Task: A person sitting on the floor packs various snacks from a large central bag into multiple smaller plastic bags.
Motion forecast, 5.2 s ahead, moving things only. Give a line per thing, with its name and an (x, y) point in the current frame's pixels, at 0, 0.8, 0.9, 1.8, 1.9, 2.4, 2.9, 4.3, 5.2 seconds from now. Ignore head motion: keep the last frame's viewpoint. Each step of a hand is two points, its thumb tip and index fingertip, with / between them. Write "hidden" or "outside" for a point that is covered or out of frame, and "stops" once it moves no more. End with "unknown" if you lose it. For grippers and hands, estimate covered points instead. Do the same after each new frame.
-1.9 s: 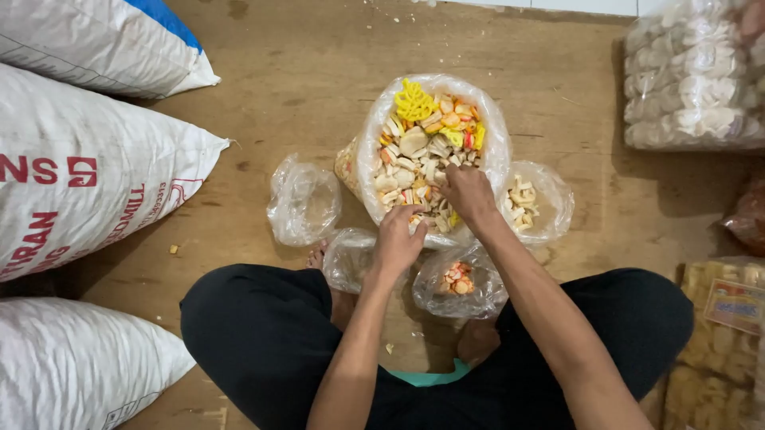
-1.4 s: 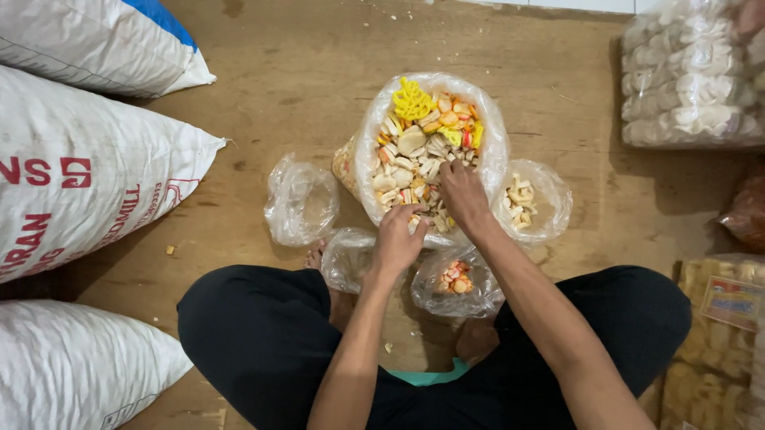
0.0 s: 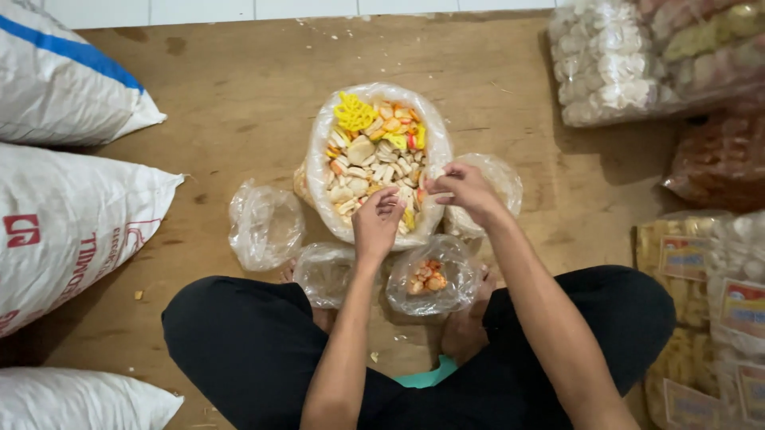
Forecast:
left hand: (403, 203)/(395, 189) (417, 206)/(404, 184) (393, 201)/(384, 186) (329, 210)/(325, 202) (338, 209)/(333, 202) (358, 207)/(354, 200) (363, 209)/(360, 202) (418, 283)/(419, 284) (417, 286)/(415, 287)
right hand: (433, 184)/(438, 178) (473, 184)/(468, 174) (488, 186)/(495, 161) (401, 216)/(397, 194) (397, 216)/(397, 196) (404, 207)/(404, 197) (416, 165)/(414, 149) (448, 271)/(430, 265) (453, 268)/(450, 256)

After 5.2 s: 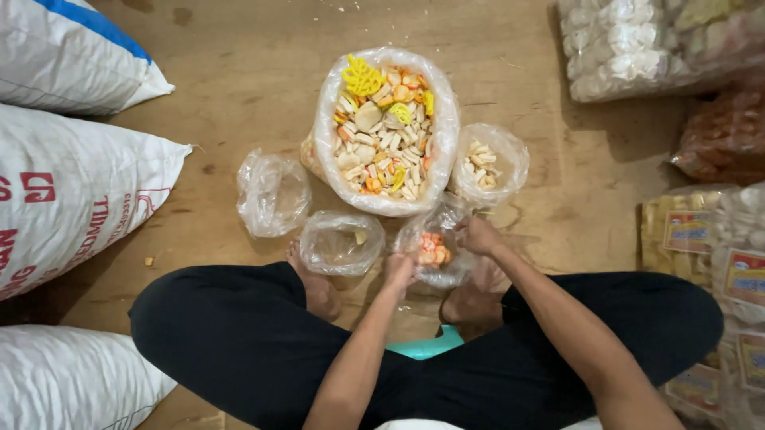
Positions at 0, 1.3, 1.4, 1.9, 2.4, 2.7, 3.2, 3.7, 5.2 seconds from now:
small clear plastic bag of orange crackers: (435, 245) (454, 237) (454, 240) (446, 246) (449, 246) (433, 237) stops
large yellow lattice cracker: (362, 76) (362, 76) (362, 76) (362, 76) (362, 76) (362, 76) (362, 76) (385, 85) (382, 113)
left hand: (422, 257)/(419, 258) (396, 243)/(405, 251) (398, 245)/(408, 256) (395, 252)/(402, 256) (445, 254)/(435, 233) (414, 265)/(403, 236) (388, 234)/(375, 230) (384, 176)/(378, 161) (380, 174)/(381, 159)
right hand: (457, 241)/(455, 229) (420, 261)/(429, 235) (426, 261)/(429, 259) (420, 277)/(416, 266) (471, 254)/(478, 245) (467, 227)/(467, 211) (423, 136)/(416, 117) (388, 116)/(391, 97) (385, 170)/(387, 161)

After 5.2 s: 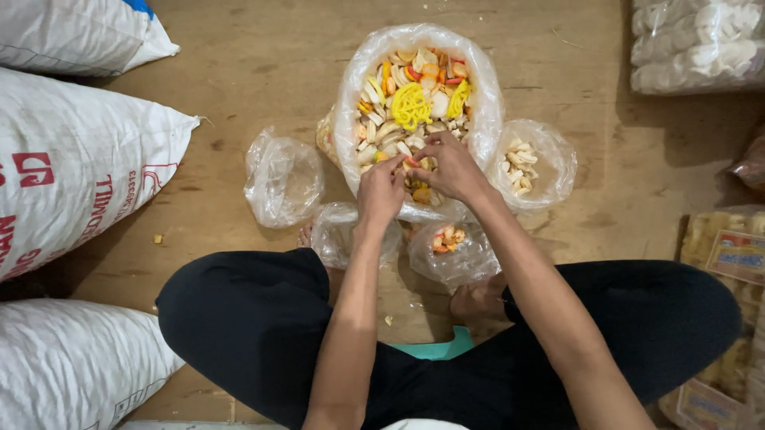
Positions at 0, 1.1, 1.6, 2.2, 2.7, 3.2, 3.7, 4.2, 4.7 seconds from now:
round orange cracker: hidden hidden (471, 219) (463, 237) hidden hidden hidden hidden hidden
left hand: (404, 175)/(407, 157) (395, 176)/(395, 158) (437, 197)/(436, 172) (425, 206)/(426, 196) (390, 169)/(377, 151) (389, 168)/(385, 160) (403, 177)/(397, 165) (407, 183)/(405, 166) (406, 181)/(404, 164)
right hand: (412, 174)/(414, 162) (432, 190)/(434, 187) (483, 219)/(480, 215) (461, 184)/(455, 167) (454, 167)/(458, 160) (460, 159)/(468, 144) (448, 168)/(465, 157) (446, 166)/(465, 154) (437, 178)/(449, 162)

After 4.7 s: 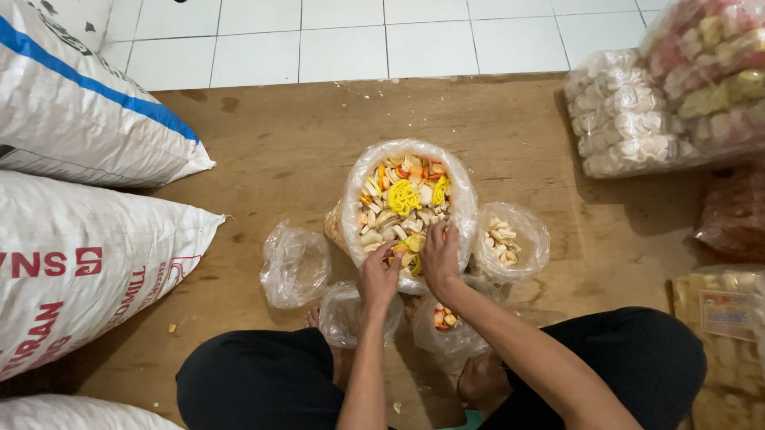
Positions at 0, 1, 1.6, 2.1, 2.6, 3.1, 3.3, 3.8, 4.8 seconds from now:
red-edged white cracker: hidden hidden (442, 263) (457, 282) (470, 292) (465, 307) stops
round orange cracker: hidden (388, 253) (401, 259) (445, 280) (457, 294) (453, 308) stops
left hand: (400, 256)/(397, 242) (398, 256)/(395, 243) (414, 257)/(413, 240) (449, 290)/(456, 271) (453, 301)/(458, 272) (425, 289)/(431, 282) (389, 257)/(391, 259) (397, 266)/(385, 264) (394, 256)/(387, 253)
right hand: (426, 253)/(436, 240) (431, 245)/(429, 240) (450, 273)/(441, 257) (449, 291)/(446, 286) (473, 292)/(467, 296) (469, 280)/(469, 271) (452, 252)/(453, 237) (427, 237)/(427, 237) (434, 243)/(436, 246)

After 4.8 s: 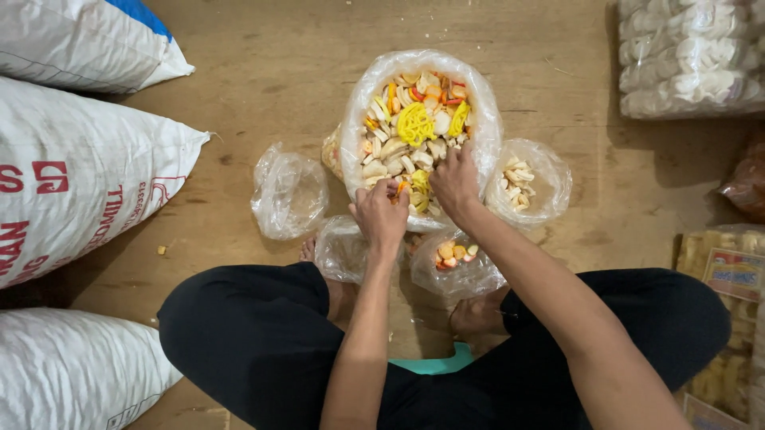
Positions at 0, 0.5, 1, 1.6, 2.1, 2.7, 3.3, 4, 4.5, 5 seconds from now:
small orange cracker: (402, 188) (404, 185) (419, 192) (466, 258) (462, 257) hidden hidden hidden hidden hidden
orange and white cracker: hidden hidden (450, 197) (490, 258) (470, 252) hidden hidden hidden hidden hidden
flat tan chip: hidden hidden hidden hidden hidden hidden hidden hidden (503, 184) (363, 266)
left hand: (405, 194)/(397, 190) (408, 191)/(399, 189) (428, 200)/(426, 186) (474, 276)/(474, 260) (449, 278)/(438, 262) (440, 289)/(439, 252) (385, 221)/(388, 209) (407, 199)/(407, 199) (403, 185)/(400, 185) (353, 244)/(344, 244)
right hand: (448, 182)/(450, 185) (449, 182)/(447, 185) (454, 216)/(454, 202) (495, 266)/(489, 245) (492, 263)/(490, 248) (498, 267)/(497, 250) (462, 191)/(453, 185) (448, 172)/(445, 172) (513, 190)/(512, 186) (388, 266)/(384, 255)

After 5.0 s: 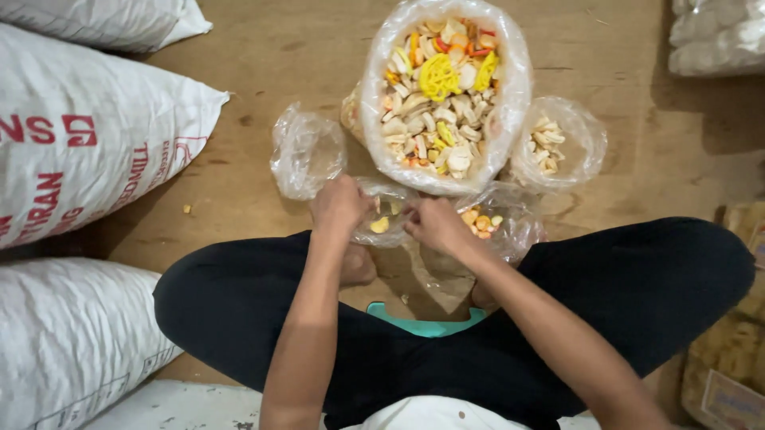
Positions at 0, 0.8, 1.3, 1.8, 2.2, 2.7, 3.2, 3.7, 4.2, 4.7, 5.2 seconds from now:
flat tan chip: (380, 225) (375, 199) (375, 199) (375, 199) (375, 199) (375, 199) (375, 199) (375, 199) (375, 199) (375, 199) hidden
cream stick crackers: hidden hidden hidden hidden hidden (535, 123) (565, 142) (552, 136) stops
left hand: (371, 203)/(362, 204) (380, 216)/(371, 193) (369, 201)/(369, 193) (381, 183)/(382, 184) (384, 173)/(382, 171) (422, 158)/(424, 153) (421, 150)/(417, 150) (429, 158)/(420, 141) (422, 155)/(422, 146) (428, 153)/(423, 141) (428, 141)/(422, 130)
right hand: (406, 227)/(402, 217) (398, 240)/(403, 218) (460, 170)/(445, 154) (455, 164)/(442, 166) (464, 158)/(449, 156) (532, 138)/(533, 121) (565, 152)/(569, 135) (465, 154)/(466, 151) (461, 159)/(462, 153) (462, 181)/(455, 160) (458, 174)/(451, 169)

